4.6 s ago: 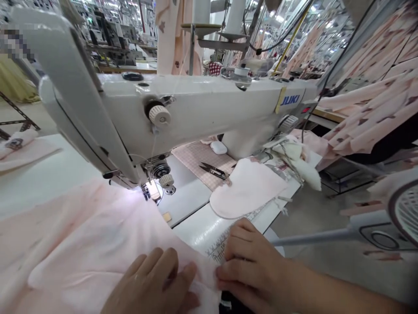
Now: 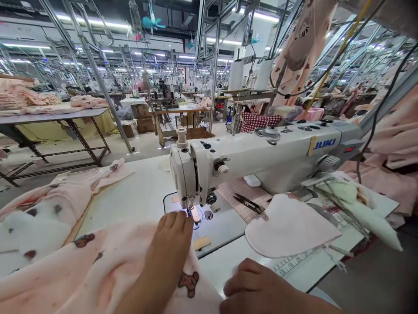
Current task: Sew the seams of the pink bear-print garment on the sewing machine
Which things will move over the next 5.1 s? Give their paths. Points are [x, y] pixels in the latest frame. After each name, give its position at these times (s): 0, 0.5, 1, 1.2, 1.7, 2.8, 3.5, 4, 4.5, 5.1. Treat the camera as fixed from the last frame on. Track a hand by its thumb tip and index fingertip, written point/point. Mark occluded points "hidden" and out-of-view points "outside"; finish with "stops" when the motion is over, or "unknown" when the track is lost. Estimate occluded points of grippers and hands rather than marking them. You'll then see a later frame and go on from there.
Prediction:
pink bear-print garment panel: [108, 270] [123, 262] [133, 254] [140, 253] [136, 263] [122, 245] outside outside outside [135, 291]
left hand: [181, 225]/[189, 226] [192, 247]/[194, 223] [193, 239]/[196, 223] [191, 233]/[195, 233] [226, 313]/[222, 291] [191, 257]/[186, 232] unknown

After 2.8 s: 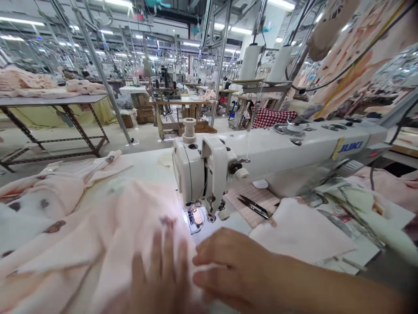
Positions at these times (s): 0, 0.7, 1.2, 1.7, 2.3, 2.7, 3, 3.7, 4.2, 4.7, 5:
pink bear-print garment panel: [111, 253] outside outside outside [124, 311] [111, 302] [109, 292] [116, 278] [115, 278] [119, 271] [128, 263]
right hand: [203, 290]/[195, 280] outside unknown

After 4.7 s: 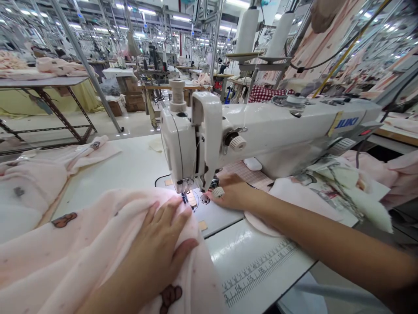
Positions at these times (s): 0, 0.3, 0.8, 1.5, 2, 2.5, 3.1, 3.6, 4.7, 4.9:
pink bear-print garment panel: [111, 253] [119, 245] [128, 233] [113, 227] [101, 234] [103, 226] [104, 228] [103, 224] [108, 220] [109, 220]
left hand: [189, 237]/[192, 212] [190, 238]/[198, 234] [179, 207]/[181, 206] [179, 251]/[183, 239] [178, 221]/[176, 205] [184, 245]/[187, 243] [177, 245]/[188, 241] [181, 222]/[185, 220] [184, 219]/[187, 219] [184, 219]/[189, 225]
right hand: [207, 191]/[207, 188] [205, 193]/[204, 188] [206, 194]/[205, 193] [202, 235]/[191, 231] [207, 228]/[193, 229] [207, 220]/[198, 219] [205, 218]/[200, 212] [203, 204]/[201, 203] [195, 225]/[191, 225] [196, 211]/[192, 216]

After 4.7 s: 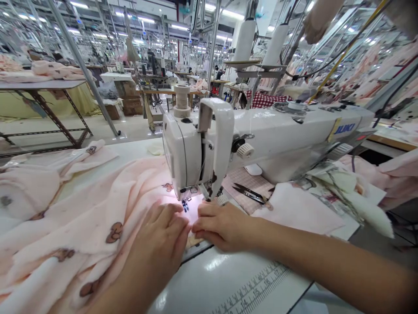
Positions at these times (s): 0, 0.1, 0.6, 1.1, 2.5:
pink bear-print garment panel: [104, 231] [106, 231] [108, 226] hidden outside
right hand: [198, 234]/[193, 234] [198, 219]/[194, 224] [202, 211]/[207, 212] [202, 214]/[202, 213] [202, 269]/[192, 258]

